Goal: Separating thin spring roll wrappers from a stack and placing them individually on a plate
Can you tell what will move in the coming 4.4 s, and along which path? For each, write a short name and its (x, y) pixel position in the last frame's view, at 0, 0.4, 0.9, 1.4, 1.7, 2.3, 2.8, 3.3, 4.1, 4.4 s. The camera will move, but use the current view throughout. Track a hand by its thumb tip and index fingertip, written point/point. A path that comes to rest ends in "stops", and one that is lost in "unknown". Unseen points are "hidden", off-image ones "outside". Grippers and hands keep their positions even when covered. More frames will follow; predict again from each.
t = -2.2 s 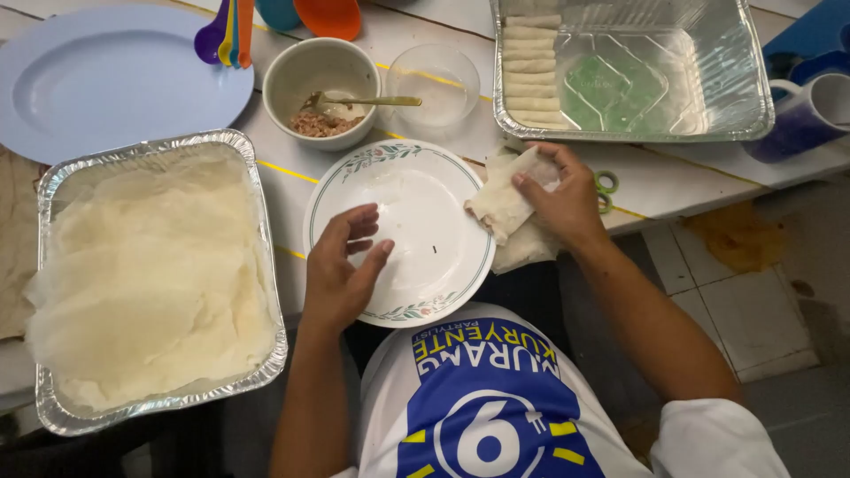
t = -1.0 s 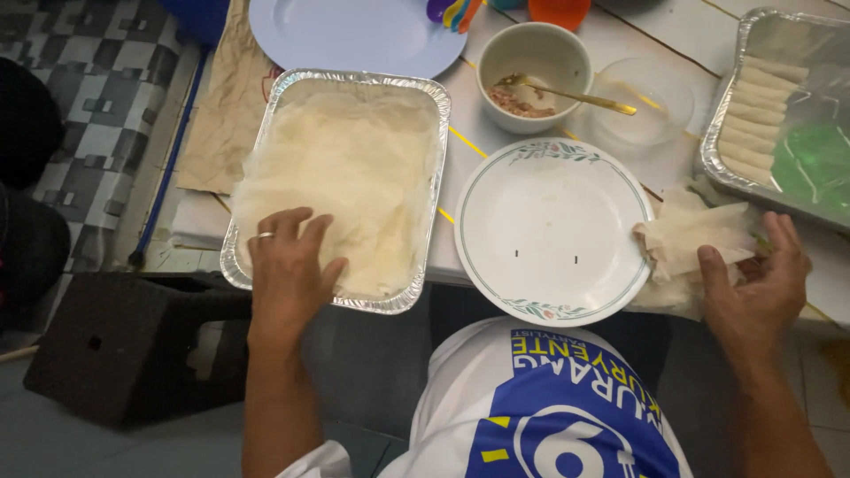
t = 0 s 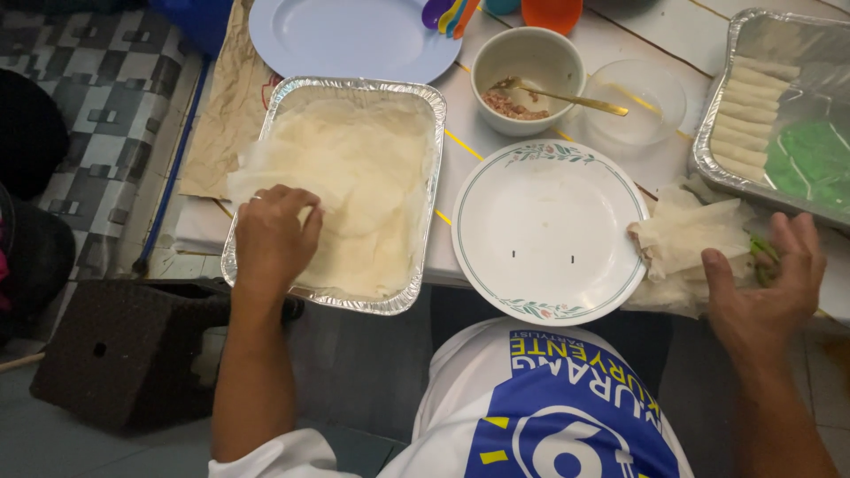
thin round spring roll wrapper: (316, 179) (321, 144) (500, 202) (537, 224) (550, 239) (559, 224) (539, 216) (557, 226) (553, 222) (551, 221)
left hand: (318, 210)/(314, 205) (259, 129)/(257, 127) (463, 156)/(464, 133) (504, 229)/(481, 156) (509, 243)/(487, 183) (524, 261)/(516, 242) (523, 258)/(507, 238) (527, 250)/(519, 224) (536, 267)/(527, 238) (522, 256)/(517, 223)
right hand: (713, 253)/(777, 218) (680, 252)/(733, 216) (519, 252)/(532, 204) (553, 219)/(553, 214) (583, 223)/(594, 196) (583, 190)/(589, 149) (534, 268)/(540, 218) (681, 236)/(696, 185) (622, 239)/(622, 213) (609, 242)/(620, 203)

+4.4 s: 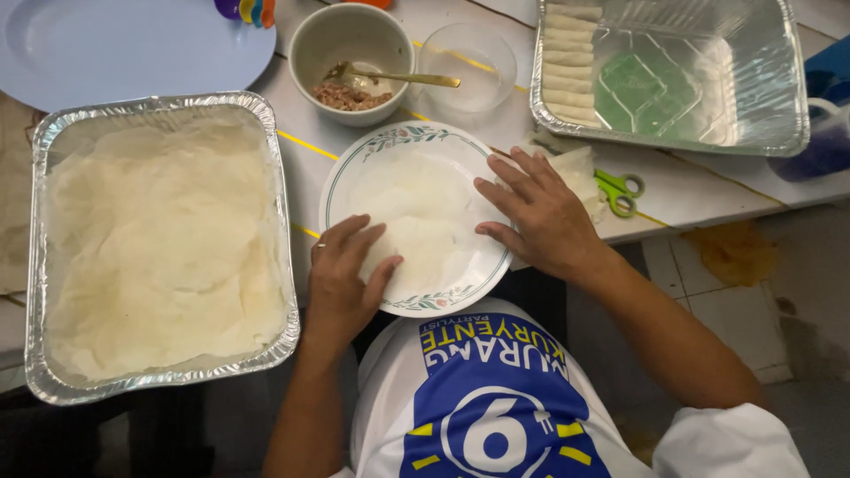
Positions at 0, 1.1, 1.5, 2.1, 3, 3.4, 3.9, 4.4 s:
thin round spring roll wrapper: (412, 222) (408, 224) (411, 221) (403, 225) (395, 206) (393, 214) (397, 211) (399, 210)
left hand: (397, 261)/(382, 229) (387, 251)/(378, 233) (392, 258)/(380, 239) (365, 245)/(375, 241) (372, 240)/(385, 214) (368, 243)/(391, 203) (406, 243)/(409, 209) (394, 241)/(410, 211)
right hand: (476, 223)/(475, 183) (451, 261)/(436, 255) (461, 165)/(461, 122) (435, 114)/(463, 93) (436, 118)/(460, 88) (459, 143)/(467, 95) (434, 304)/(450, 226) (428, 307)/(443, 221)

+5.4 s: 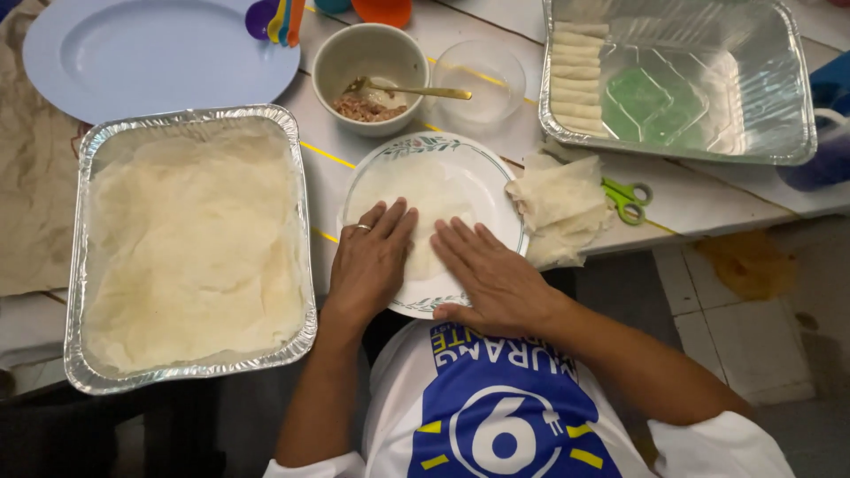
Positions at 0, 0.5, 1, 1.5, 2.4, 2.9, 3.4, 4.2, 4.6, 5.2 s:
left hand: (406, 245)/(415, 214) (409, 247)/(416, 213) (402, 254)/(418, 234) (419, 259)/(415, 237) (419, 263)/(420, 222) (420, 267)/(422, 224) (418, 266)/(422, 226) (417, 266)/(427, 247) (416, 264)/(428, 247) (466, 308)/(446, 273)
right hand: (432, 319)/(430, 242) (435, 317)/(450, 239) (462, 154)/(475, 104) (457, 133)/(473, 100) (430, 285)/(431, 213) (425, 278)/(439, 202) (413, 253)/(419, 180) (422, 262)/(437, 195) (419, 252)/(426, 189) (444, 245)/(461, 197)

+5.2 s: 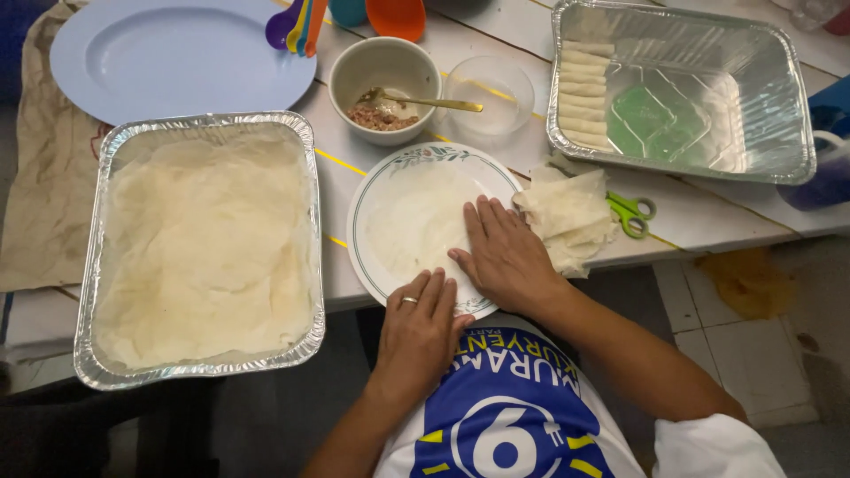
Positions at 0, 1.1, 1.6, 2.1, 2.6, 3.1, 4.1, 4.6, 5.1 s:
left hand: (472, 314)/(453, 280) (447, 300)/(434, 277) (444, 296)/(430, 265) (437, 294)/(430, 263) stops
right hand: (451, 252)/(469, 206) (466, 147)/(477, 117) (465, 139)/(480, 118) (422, 294)/(401, 243) (411, 249)/(390, 204) (409, 265)/(382, 210) (409, 248)/(400, 193) (414, 253)/(411, 192) (404, 263)/(406, 206)

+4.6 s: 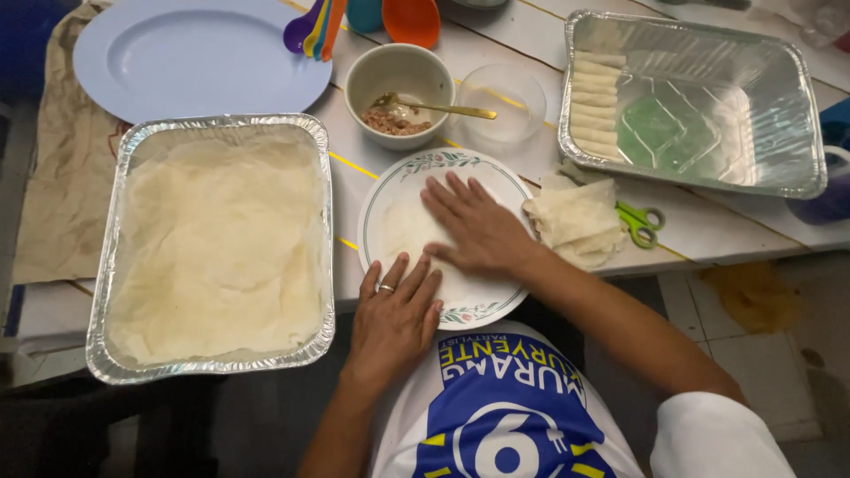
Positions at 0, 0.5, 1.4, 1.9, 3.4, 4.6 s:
left hand: (443, 303)/(440, 272) (443, 302)/(443, 269) (444, 304)/(441, 273) (444, 304)/(444, 270) (457, 318)/(458, 281) (427, 295)/(426, 274)
right hand: (424, 256)/(422, 195) (413, 265)/(416, 209) (434, 246)/(455, 192) (413, 252)/(415, 199) (443, 246)/(436, 209) (448, 289)/(426, 251)

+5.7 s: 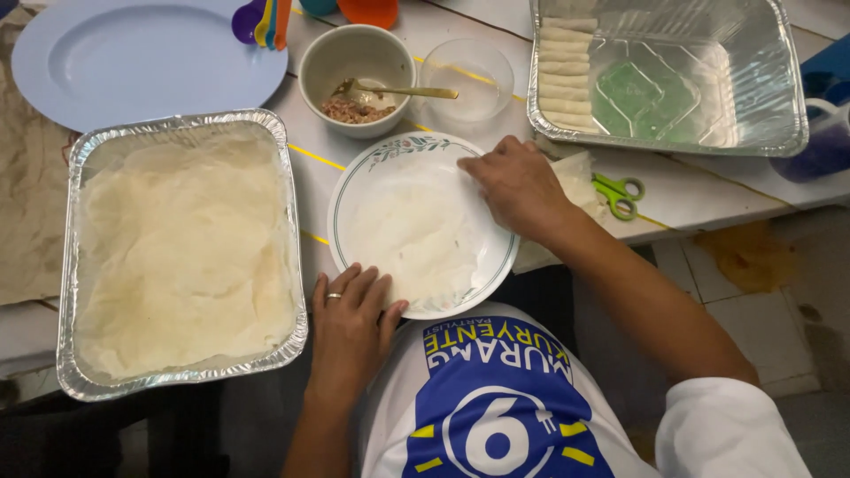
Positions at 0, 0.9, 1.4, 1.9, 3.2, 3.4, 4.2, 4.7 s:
thin round spring roll wrapper: (416, 240) (413, 243) (408, 247) (406, 260) (420, 246) (412, 251) (421, 260) (413, 231)
left hand: (407, 304)/(389, 279) (416, 297)/(391, 267) (406, 330)/(386, 294) (377, 308)/(382, 300) (380, 249)/(377, 242) (393, 276)/(391, 273) (412, 319)/(411, 307) (424, 311)/(400, 273)
right hand: (481, 190)/(460, 164) (439, 209)/(437, 173) (430, 209)/(418, 170) (418, 206)/(410, 172) (478, 249)/(461, 230) (483, 244)/(475, 224) (439, 253)/(441, 198) (448, 230)/(449, 169)

